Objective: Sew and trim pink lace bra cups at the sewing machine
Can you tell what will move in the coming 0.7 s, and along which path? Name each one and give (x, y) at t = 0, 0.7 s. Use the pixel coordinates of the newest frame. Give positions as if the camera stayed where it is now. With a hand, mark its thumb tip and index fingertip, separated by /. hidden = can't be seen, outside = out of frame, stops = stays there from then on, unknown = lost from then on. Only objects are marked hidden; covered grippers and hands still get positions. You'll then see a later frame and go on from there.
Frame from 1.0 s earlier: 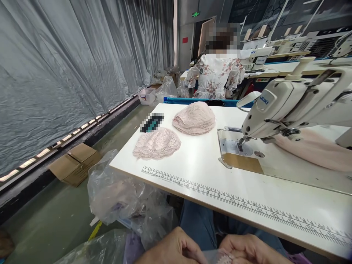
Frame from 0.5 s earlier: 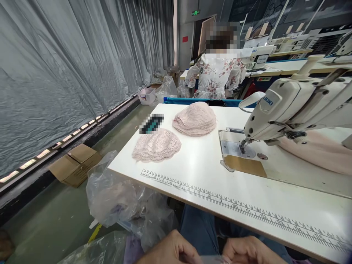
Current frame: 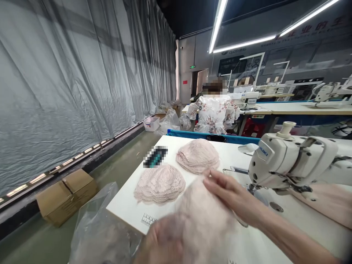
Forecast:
pink lace bra cup with mesh lining: (202, 219) (200, 157)
left hand: (187, 227)/(191, 215) (187, 156)/(186, 147)
right hand: (203, 175)/(208, 186) (199, 145)/(199, 144)

